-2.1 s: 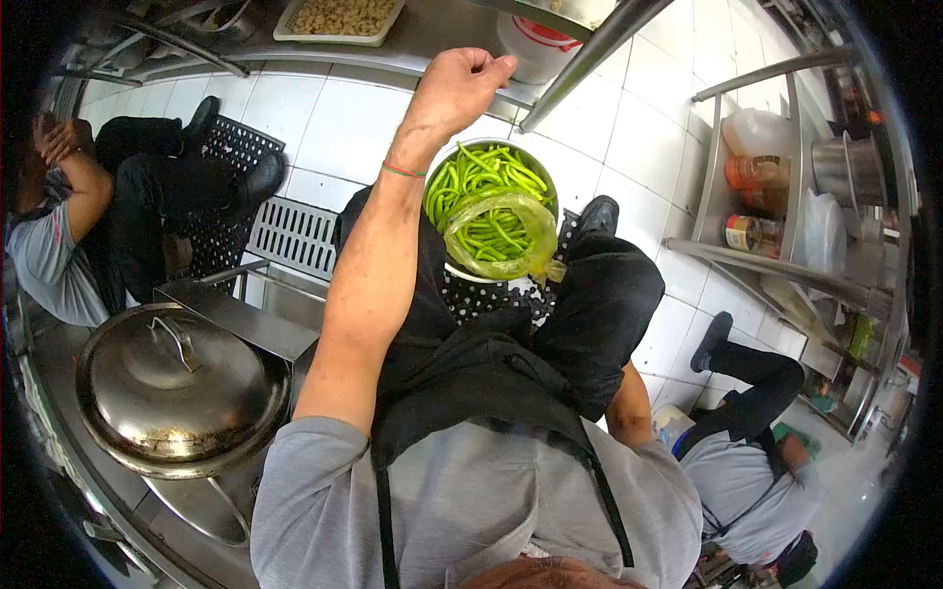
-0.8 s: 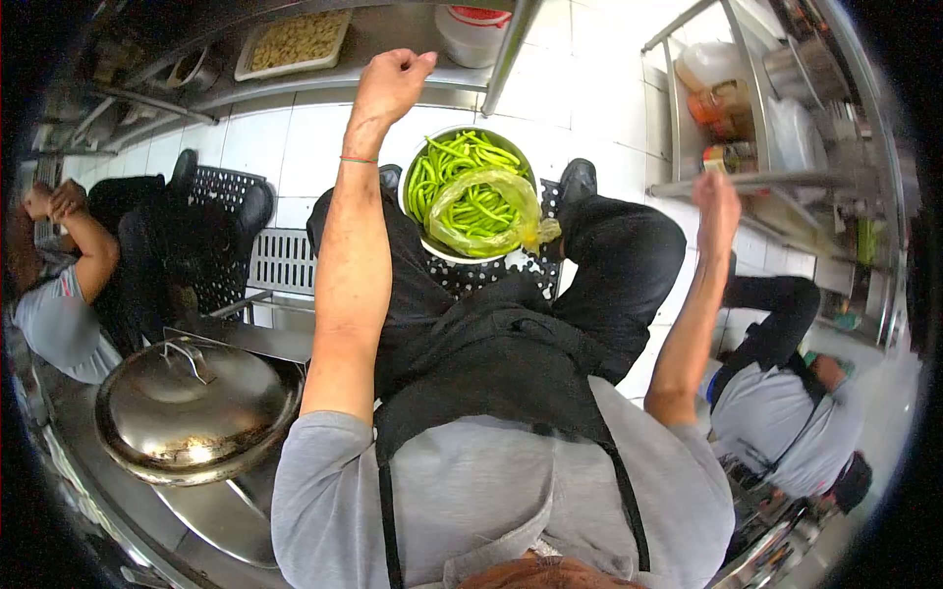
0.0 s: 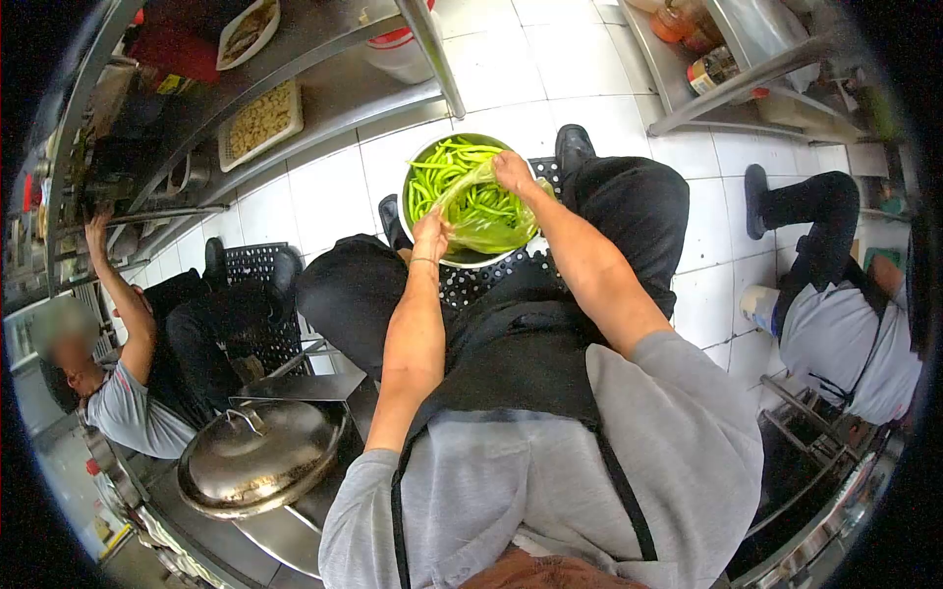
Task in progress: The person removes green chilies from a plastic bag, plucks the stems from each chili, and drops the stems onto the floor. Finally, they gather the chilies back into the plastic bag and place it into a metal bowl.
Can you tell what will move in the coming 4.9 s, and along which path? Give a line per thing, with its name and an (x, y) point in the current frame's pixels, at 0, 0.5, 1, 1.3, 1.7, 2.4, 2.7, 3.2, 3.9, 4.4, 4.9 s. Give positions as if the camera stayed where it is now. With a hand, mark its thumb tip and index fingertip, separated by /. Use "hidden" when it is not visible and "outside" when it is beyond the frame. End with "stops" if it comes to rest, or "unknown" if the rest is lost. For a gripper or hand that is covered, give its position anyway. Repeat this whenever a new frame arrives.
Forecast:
left hand: (437, 206)/(439, 208) (460, 210)/(460, 200) (475, 219)/(469, 208) (495, 250)/(493, 252) (485, 249)/(484, 251) (487, 266)/(489, 262) (498, 260)/(496, 250) (467, 227)/(460, 211) (481, 228)/(477, 213) (480, 206)/(482, 212) (464, 192)/(473, 202)
right hand: (495, 158)/(497, 161) (503, 150)/(510, 154) (480, 201)/(483, 201) (492, 195)/(493, 193) (506, 235)/(502, 227) (517, 200)/(517, 192) (512, 206)/(513, 198) (512, 220)/(515, 206) (475, 215)/(487, 205) (475, 182)/(480, 197) (474, 181)/(475, 196)

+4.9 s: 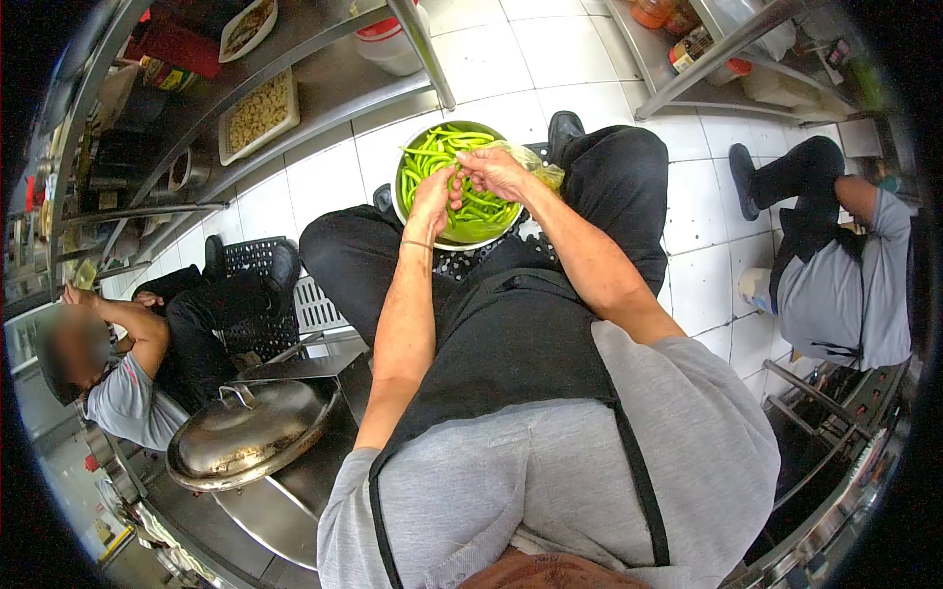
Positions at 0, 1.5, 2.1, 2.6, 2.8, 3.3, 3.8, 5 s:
bunch of green chilies: (451, 183) (429, 181) (462, 183) (451, 182) (451, 182) (452, 188) (450, 187) (435, 192)
left hand: (451, 167)/(460, 177) (442, 171)/(443, 172) (476, 188)/(472, 179) (449, 172)/(458, 170) (445, 171)/(454, 167) (448, 171)/(455, 171) (444, 159)/(456, 159) (446, 181)/(448, 192)
right hand: (460, 155)/(461, 170) (490, 200)/(493, 197) (473, 153)/(481, 155) (461, 154)/(455, 154) (457, 162)/(451, 159) (455, 167)/(455, 170) (476, 151)/(474, 152) (479, 204)/(493, 193)

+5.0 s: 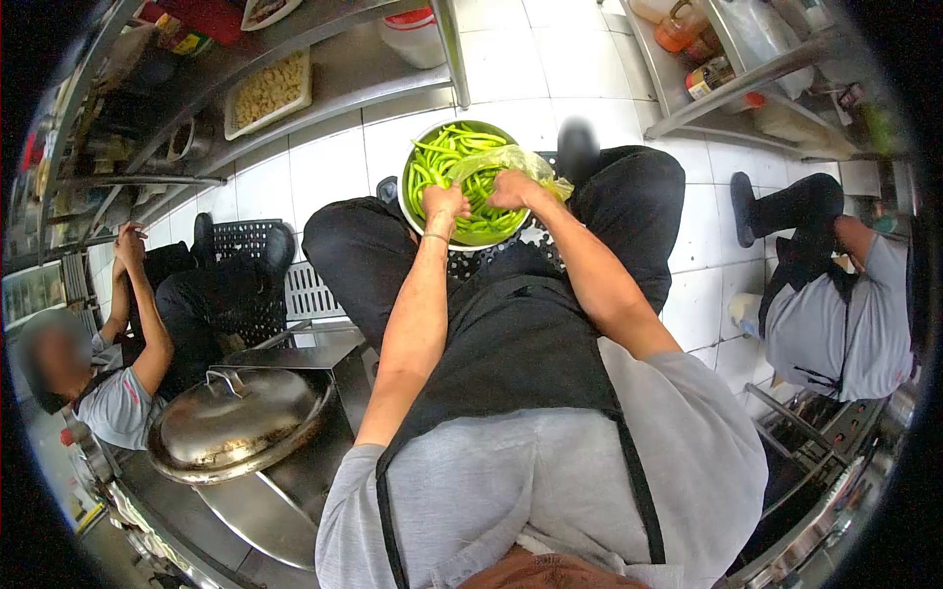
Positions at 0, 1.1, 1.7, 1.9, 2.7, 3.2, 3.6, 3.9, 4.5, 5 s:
bunch of green chilies: (446, 190) (466, 181) (469, 188) (469, 187) (459, 186) (448, 171) (448, 171) (444, 177) (470, 176) (467, 175)
left hand: (458, 180)/(459, 191) (486, 184)/(486, 184) (476, 173)/(479, 183) (479, 173)/(480, 184) (457, 164)/(458, 163) (467, 173)/(457, 165) (467, 173)/(458, 169) (467, 177)/(454, 173) (488, 179)/(486, 167) (480, 173)/(481, 171)
right hand: (490, 206)/(503, 197) (486, 165)/(487, 179) (482, 166)/(487, 175) (484, 165)/(488, 174) (502, 163)/(504, 168) (495, 184)/(497, 186) (483, 181)/(490, 178) (482, 182)/(491, 180) (487, 153)/(492, 158) (482, 154)/(486, 160)

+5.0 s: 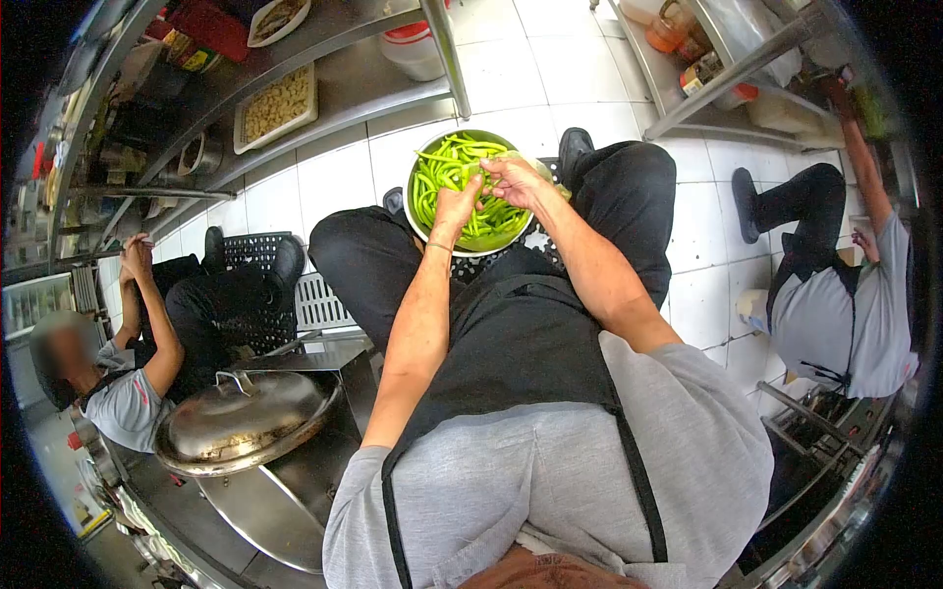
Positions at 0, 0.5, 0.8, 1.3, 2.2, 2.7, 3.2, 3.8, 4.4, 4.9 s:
bunch of green chilies: (467, 180) (462, 189) (462, 191) (452, 195) (419, 161) (327, 94) (317, 91) (319, 87) (311, 105) (313, 125)
handful of chili stems: hidden hidden hidden (501, 173) (496, 176) (549, 126) hidden hidden hidden hidden
left hand: (480, 177)/(481, 176) (471, 172)/(476, 173) (471, 174)/(476, 179) (461, 176)/(460, 168) (425, 131)/(424, 129) (335, 73)/(333, 68) (334, 73)/(329, 72) (340, 77)/(333, 75) (332, 93)/(326, 89) (333, 118)/(329, 115)
right hand: (481, 158)/(485, 164) (478, 163)/(484, 174) (476, 168)/(482, 175) (503, 154)/(498, 161) (496, 151)/(489, 172) (567, 102)/(545, 102) (529, 47)/(532, 57) (599, 172)/(621, 152) (621, 150)/(666, 162) (619, 181)/(663, 170)

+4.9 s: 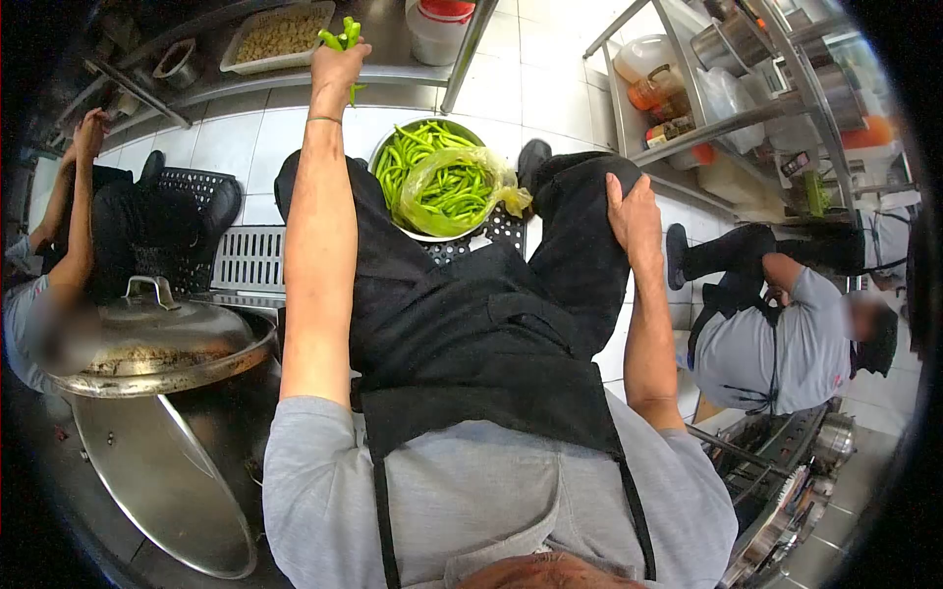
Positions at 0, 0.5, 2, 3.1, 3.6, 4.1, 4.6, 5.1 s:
bunch of green chilies: (345, 44) (380, 75) hidden hidden hidden hidden hidden hidden
left hand: (368, 45)/(363, 42) (386, 96)/(375, 90) (458, 171)/(460, 159) (435, 52)/(434, 56) (424, 80)/(420, 75) (437, 183)/(431, 185) (433, 163)/(419, 161) (444, 88)/(441, 91)
right hand: (609, 178)/(643, 182) (558, 120)/(576, 92) (515, 89)/(513, 90) (493, 72)/(488, 83) (469, 84)/(468, 88) (509, 72)/(510, 76) (509, 73)/(511, 78) (504, 85)/(498, 82)

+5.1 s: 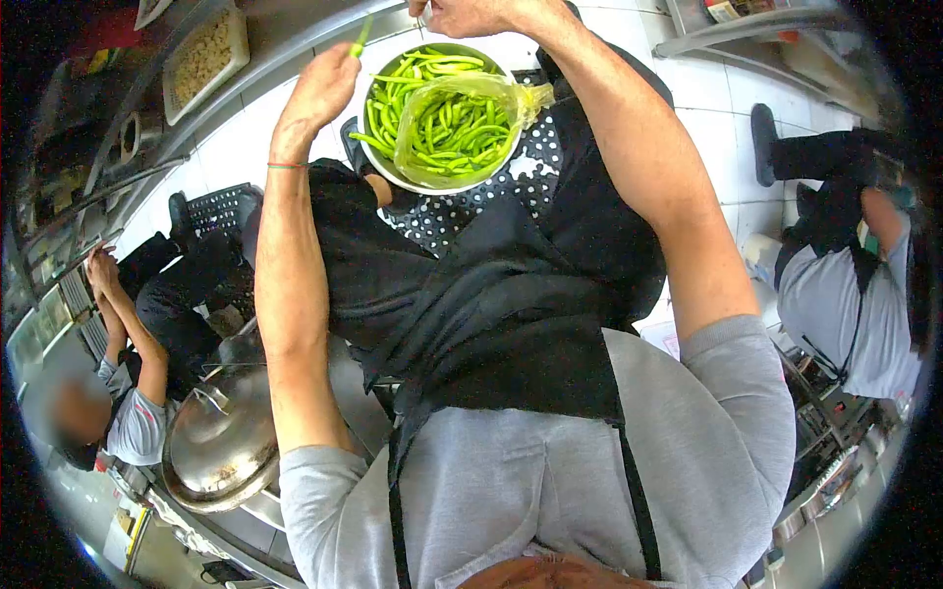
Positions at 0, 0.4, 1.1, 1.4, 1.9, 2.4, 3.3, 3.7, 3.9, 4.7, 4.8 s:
green chili: (361, 37) (336, 14) (360, 13) hidden hidden hidden hidden hidden hidden hidden hidden
pair of green chilies: hidden hidden hidden hidden hidden (468, 107) (329, 36) (308, 43) (311, 48) (303, 53) (329, 48)
left hand: (360, 59)/(365, 56) (340, 23)/(353, 24) (355, 14)/(361, 31) (376, 25)/(367, 46) (465, 119)/(448, 110) (472, 111)/(459, 94) (349, 24)/(361, 24) (343, 37)/(337, 35) (350, 46)/(342, 45) (324, 49)/(317, 42) (346, 51)/(331, 42)
right hand: (439, 15)/(433, 9) outside/(356, 7) outside/(364, 13) outside outside outside outside/(363, 15) (353, 23)/(360, 31) (357, 26)/(366, 34) outside outside

